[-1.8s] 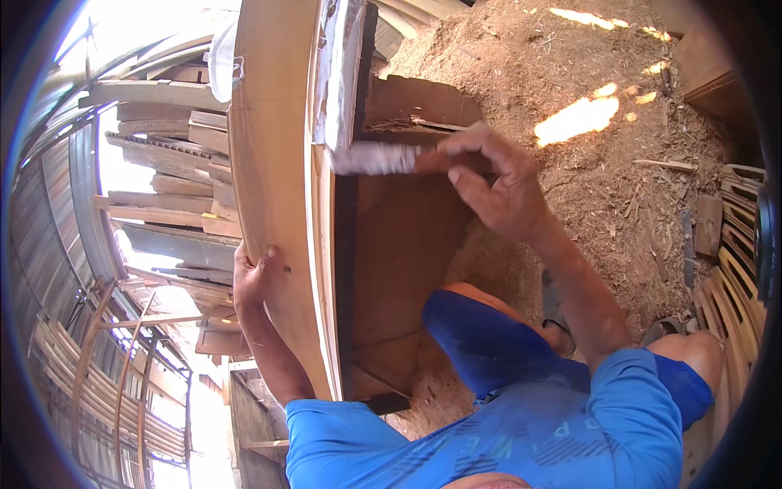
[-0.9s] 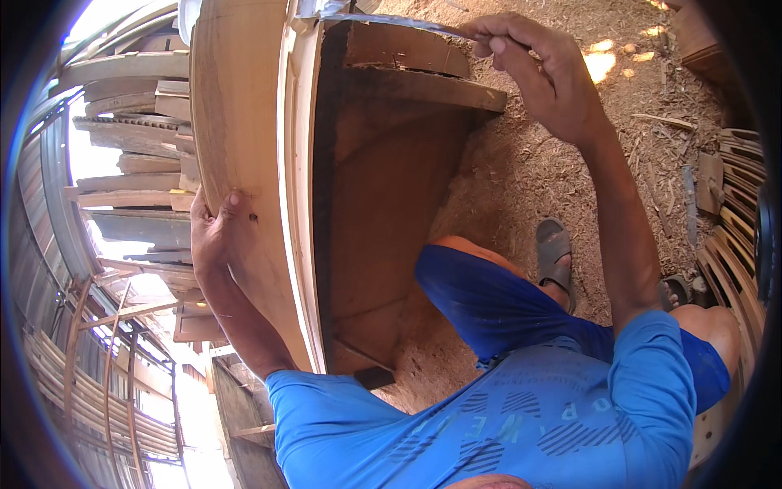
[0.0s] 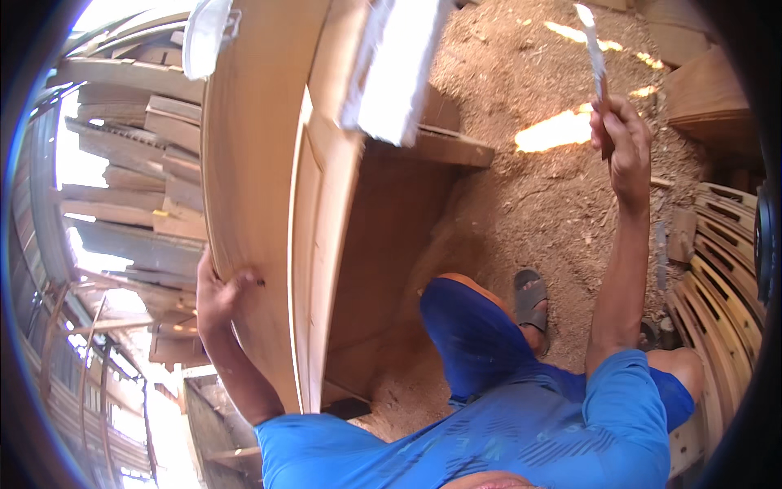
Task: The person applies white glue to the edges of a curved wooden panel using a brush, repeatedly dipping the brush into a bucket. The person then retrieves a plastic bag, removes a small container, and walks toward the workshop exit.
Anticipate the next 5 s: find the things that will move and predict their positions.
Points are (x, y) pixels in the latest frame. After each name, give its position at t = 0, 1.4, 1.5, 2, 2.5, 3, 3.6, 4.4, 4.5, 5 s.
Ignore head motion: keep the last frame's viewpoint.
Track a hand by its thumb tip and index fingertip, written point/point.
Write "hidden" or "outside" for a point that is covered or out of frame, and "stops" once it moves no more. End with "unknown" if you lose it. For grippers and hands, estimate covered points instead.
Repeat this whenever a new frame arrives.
glue-coated wooden spreader stick: (599, 76) (177, 190) (183, 206) (229, 330) (270, 451) outside outside outside outside outside
left hand: (256, 274)/(243, 241) (262, 342)/(248, 300) (263, 354)/(248, 315) (398, 466)/(405, 465) outside outside unknown
right hand: (606, 114)/(591, 108) (152, 235)/(173, 213) (160, 243)/(179, 225) (218, 328)/(231, 323) (262, 446)/(270, 444) outside outside outside outside outside

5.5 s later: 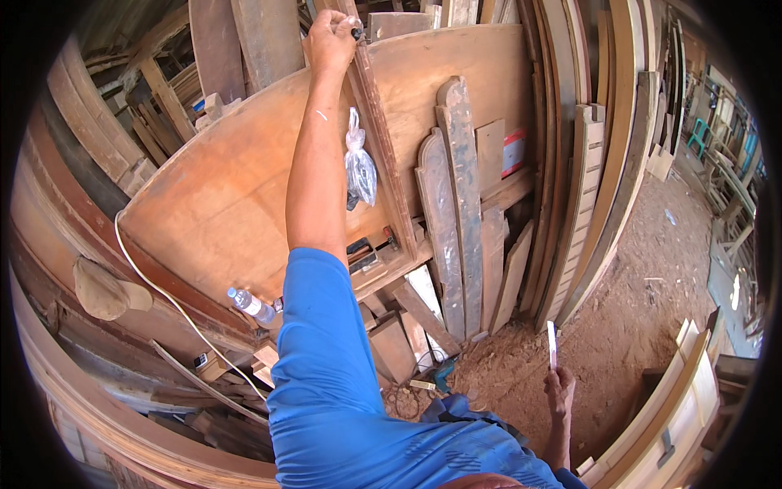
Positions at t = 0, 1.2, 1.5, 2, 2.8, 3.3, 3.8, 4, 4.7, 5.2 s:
glue-coated wooden spreader stick: (552, 350) (574, 332) (552, 324) (588, 405) (629, 485) hidden hidden hidden hidden hidden
translucent white plastic bag: (359, 171) (421, 186) (506, 371) (530, 429) outside outside outside outside outside outside
left hand: (350, 18)/(343, 20) (418, 185)/(413, 171) (515, 354)/(521, 342) (556, 433)/(565, 425) outside outside outside outside unknown
right hand: (552, 370)/(548, 374) (555, 349)/(550, 360) (531, 366)/(534, 351) (560, 437)/(564, 434) outside unknown

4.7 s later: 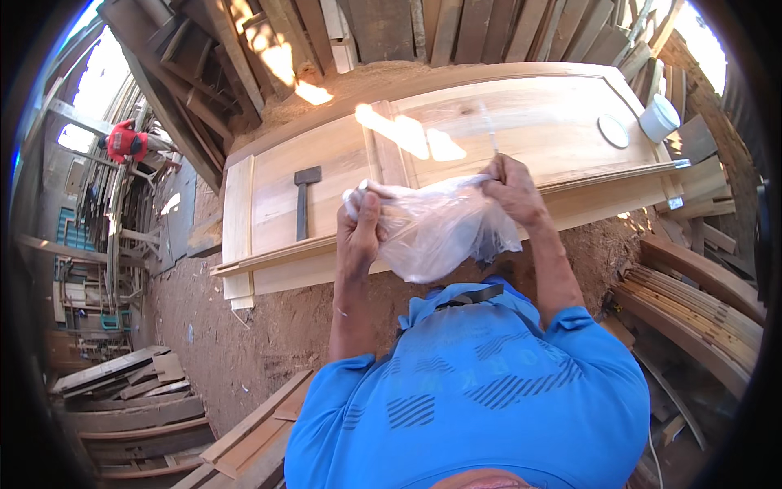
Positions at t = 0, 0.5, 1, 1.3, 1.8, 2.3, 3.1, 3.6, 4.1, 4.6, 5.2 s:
glue-coated wooden spreader stick: (491, 132) (469, 134) (580, 88) (451, 153) (462, 127) (478, 106) (495, 75) (471, 87) (454, 96) (449, 118) (456, 124)
translucent white plastic bag: (434, 229) (431, 224) (452, 217) (449, 230) (457, 224) (468, 194) (430, 187) (417, 191) (424, 182) stops
black plastic bag: hidden hidden hidden hidden hidden (448, 237) (407, 232) (405, 228) (396, 218) (419, 220) (426, 220)
left hand: (368, 195)/(388, 199) (419, 176)/(437, 158) (395, 200)/(412, 190) (396, 191)/(410, 183) (393, 221)/(377, 201) (428, 239)/(428, 209) (390, 219)/(384, 198) (392, 213)/(385, 198) (372, 211)/(378, 194) (400, 203)/(396, 188) (398, 210)/(385, 193)
right hand: (488, 182)/(485, 180) (454, 203)/(467, 196) (544, 144)/(541, 159) (445, 208)/(451, 195) (453, 185)/(471, 188) (463, 150)/(456, 147) (489, 162)/(520, 157) (445, 198)/(446, 187) (465, 172)/(482, 172) (450, 197)/(460, 172) (447, 198)/(445, 176)

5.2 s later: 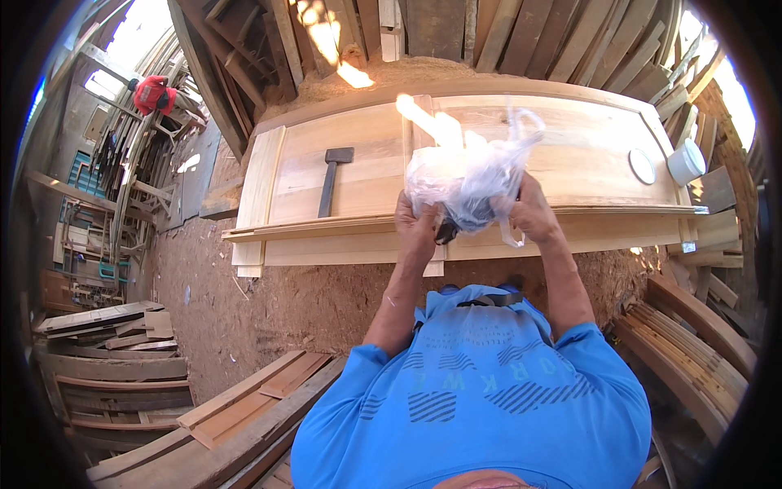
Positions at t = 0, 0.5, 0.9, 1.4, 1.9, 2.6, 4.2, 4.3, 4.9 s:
glue-coated wooden spreader stick: (511, 128) (499, 136) (490, 142) (489, 156) (475, 167) (565, 153) (345, 177) (334, 182) (224, 243)
translucent white plastic bag: (470, 178) (464, 182) (457, 204) (454, 210) (474, 213) (444, 293) (406, 348) (404, 350) (306, 356)
black plastic bag: (464, 215) (458, 220) (453, 240) (450, 241) (467, 249) (524, 198) (357, 234) (348, 239) (243, 284)
small white-stained plastic cup: hidden hidden hidden hidden hidden (505, 194) (345, 246) (337, 251) (239, 291)
left hand: (438, 200)/(428, 181) (423, 204)/(422, 176) (420, 195)/(439, 182) (445, 213)/(446, 196) (456, 216)/(461, 209) (440, 311)/(448, 300) (415, 344)/(409, 341) (415, 348)/(411, 346) (310, 351)/(306, 352)
right hand: (490, 196)/(490, 176) (498, 199)/(492, 172) (485, 212)/(482, 193) (483, 216)/(491, 210) (481, 230)/(475, 204) (541, 197)/(544, 184) (358, 224)/(361, 213) (348, 229)/(352, 217) (237, 278)/(241, 261)

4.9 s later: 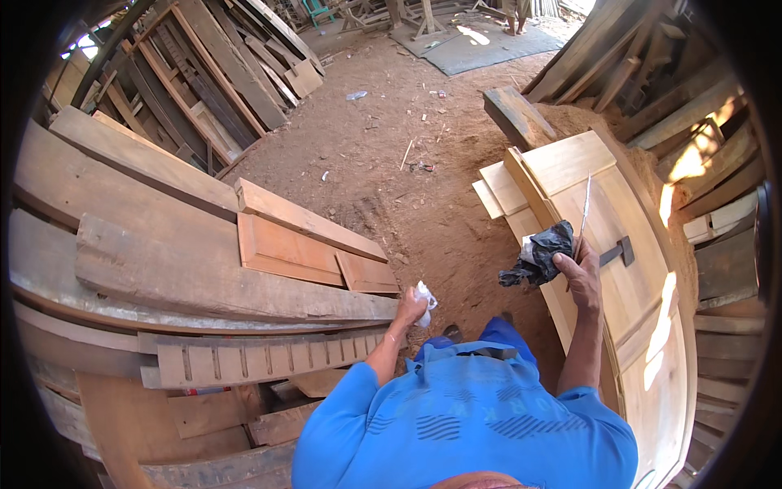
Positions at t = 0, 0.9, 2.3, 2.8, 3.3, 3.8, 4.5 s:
glue-coated wooden spreader stick: (584, 215) (525, 109) (524, 97) (526, 78) (536, 90) (532, 89) (542, 63)
translucent white plastic bag: (423, 302) (440, 262) (447, 110) (500, 70) stops
black plastic bag: (542, 254) (500, 149) (490, 104) (495, 90) (497, 95) (484, 86) (478, 77)
small white-stained plastic cup: (528, 248) hidden (483, 100) (487, 87) hidden hidden hidden
left hand: (428, 300)/(419, 292) (434, 250)/(436, 247) (452, 76)/(462, 83) (476, 104)/(506, 86) (489, 100)/(508, 97) (479, 78)/(500, 93) (475, 74)/(493, 76)
right hand: (557, 254)/(561, 237) (508, 142)/(511, 137) (496, 103)/(510, 111) (487, 89)/(508, 96) (502, 92)/(510, 98) (501, 94)/(502, 98) (506, 70)/(507, 81)

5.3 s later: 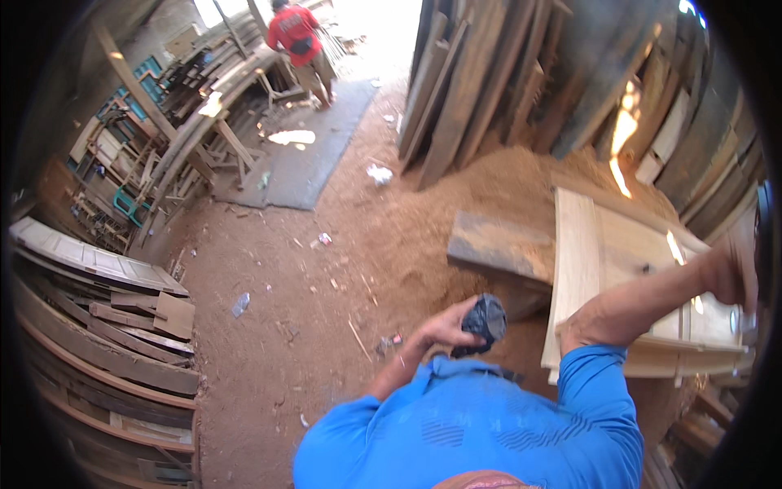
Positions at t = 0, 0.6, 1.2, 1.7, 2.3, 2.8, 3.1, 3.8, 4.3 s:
glue-coated wooden spreader stick: (618, 243) (571, 213) (548, 260) (607, 255) (547, 258) (648, 270) (657, 260) (657, 270) (544, 260)
black plastic bag: (481, 324) (472, 267) (520, 288) (539, 299) (526, 299) (564, 298) (569, 297) (566, 293) (514, 298)
small white-stained plastic cup: hidden hidden hidden (502, 293) (508, 295) (505, 300) (515, 308) (462, 297) (487, 279)
left hand: (482, 342)/(494, 305) (470, 276)/(477, 251) (514, 303)/(522, 267) (501, 312)/(518, 288) (511, 317)/(505, 277) (504, 335)/(519, 293) (520, 342)/(527, 277) (468, 317)/(491, 278) (501, 284)/(504, 266)
right hand: (751, 185)/(746, 185) (540, 247)/(554, 257) (541, 303)/(548, 305) (563, 295)/(576, 300) (541, 290)/(548, 294) (604, 279)/(603, 268) (609, 281)/(611, 271) (619, 273)/(616, 266) (522, 290)/(524, 297)

